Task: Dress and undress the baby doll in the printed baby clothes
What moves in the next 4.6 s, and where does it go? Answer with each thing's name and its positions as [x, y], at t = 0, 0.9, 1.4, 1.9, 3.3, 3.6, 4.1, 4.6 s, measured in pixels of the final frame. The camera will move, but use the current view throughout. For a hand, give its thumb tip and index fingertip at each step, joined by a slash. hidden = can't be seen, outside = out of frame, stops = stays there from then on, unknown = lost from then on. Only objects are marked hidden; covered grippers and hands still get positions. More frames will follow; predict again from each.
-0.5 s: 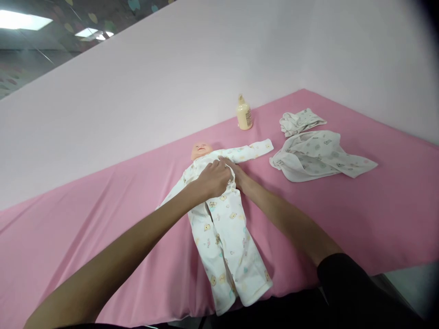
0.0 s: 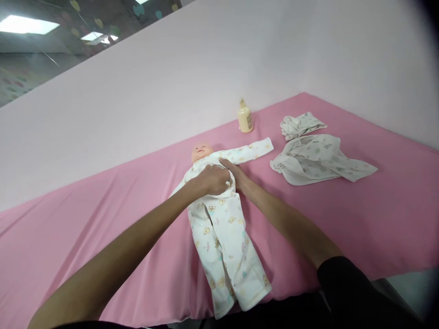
printed baby shirt: [208, 162] [208, 162] [208, 162] [200, 174] [194, 179] [191, 182] [197, 185] [194, 189]
printed baby pants: [225, 242] [225, 235] [221, 239] [206, 256] stops
left hand: [226, 184]/[221, 191] [217, 169]/[220, 165] [207, 171]/[208, 165] [190, 184]/[192, 184] [168, 188]/[175, 181] [178, 199]/[181, 195] [186, 213]/[187, 201] [190, 222]/[193, 211]
right hand: [220, 160]/[221, 162] [221, 161]/[223, 164] [222, 161]/[219, 165] [223, 167]/[228, 170] [235, 170]/[242, 176] [235, 175]/[241, 178] [236, 177]/[235, 176] [247, 195]/[242, 191]

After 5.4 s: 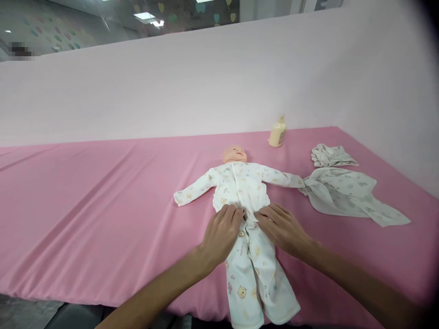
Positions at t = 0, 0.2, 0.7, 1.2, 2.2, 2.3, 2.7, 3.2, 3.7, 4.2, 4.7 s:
left hand: [234, 216]/[241, 216] [222, 216]/[224, 199] [213, 226]/[216, 207] [223, 216]/[221, 200] [220, 223]/[222, 223] [223, 221]/[226, 220] [227, 212]/[229, 201] [230, 217]/[225, 202] [231, 215]/[224, 207] [216, 220]/[216, 213] [232, 222]/[234, 227]
right hand: [262, 219]/[255, 219] [267, 217]/[265, 207] [272, 213]/[276, 223] [264, 210]/[258, 204] [267, 202]/[268, 201] [265, 202]/[269, 205] [261, 198]/[258, 198] [257, 207]/[253, 203] [263, 217]/[257, 208] [275, 213]/[273, 200] [267, 224]/[260, 222]

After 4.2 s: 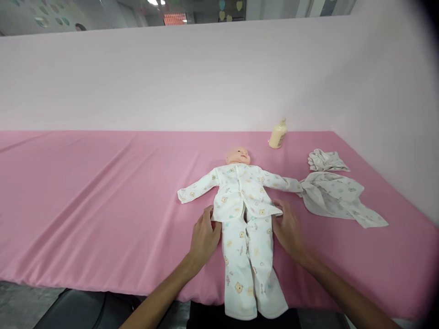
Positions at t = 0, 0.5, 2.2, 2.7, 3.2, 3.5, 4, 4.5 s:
printed baby pants: [249, 257] [249, 257] [242, 253] [241, 248] [241, 249] [241, 245] stops
left hand: [218, 217]/[218, 210] [234, 220]/[236, 225] [226, 177]/[228, 178] [227, 173]/[218, 172] [226, 174]/[229, 173] [218, 170]/[218, 171] [232, 162]/[235, 166] [235, 164]/[240, 163]
right hand: [272, 212]/[272, 200] [266, 223]/[260, 221] unknown

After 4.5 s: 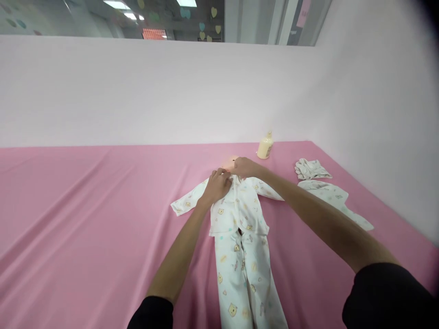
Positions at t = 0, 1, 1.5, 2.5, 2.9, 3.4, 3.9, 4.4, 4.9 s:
left hand: [229, 180]/[233, 178] [231, 176]/[233, 178] [232, 174]/[233, 177] [227, 178]/[229, 180] [231, 184]/[237, 180] [238, 185]/[236, 190] [232, 183]/[229, 186] [233, 197]/[234, 197] [230, 195]/[230, 203]
right hand: [232, 174]/[236, 177] [238, 177]/[237, 180] [238, 177]/[237, 178] [242, 188]/[239, 188] [241, 181]/[249, 184] [245, 187]/[245, 188] [251, 182]/[253, 183] [242, 200]/[249, 200] [244, 196]/[246, 203]

